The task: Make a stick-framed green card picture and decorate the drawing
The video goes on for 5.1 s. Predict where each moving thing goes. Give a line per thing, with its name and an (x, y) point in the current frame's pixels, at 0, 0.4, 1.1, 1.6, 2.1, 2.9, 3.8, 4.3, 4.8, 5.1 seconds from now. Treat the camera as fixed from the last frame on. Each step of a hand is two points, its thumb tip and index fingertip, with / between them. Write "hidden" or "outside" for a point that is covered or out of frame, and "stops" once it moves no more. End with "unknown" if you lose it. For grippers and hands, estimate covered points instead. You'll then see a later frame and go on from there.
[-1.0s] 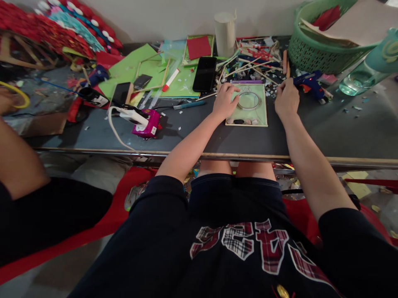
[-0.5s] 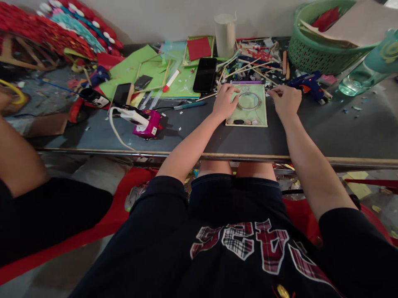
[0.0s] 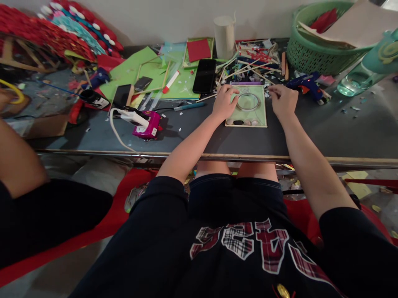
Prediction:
thin wire loop: (248, 101) (248, 101) (248, 101) (247, 102) (248, 95) stops
left hand: (242, 95)/(239, 94) (242, 95)/(239, 94) (242, 98)/(241, 96) (244, 97)/(244, 96) (246, 97)/(245, 97) (238, 88)/(238, 95) (238, 93)/(237, 99) (240, 95)/(239, 97) (243, 94)/(242, 91) (243, 97)/(241, 92)
right hand: (267, 89)/(265, 90) (269, 85)/(267, 87) (267, 80)/(261, 85) (244, 103)/(245, 104) (246, 99)/(245, 99) (248, 95)/(249, 98) (249, 99)/(251, 100) stops

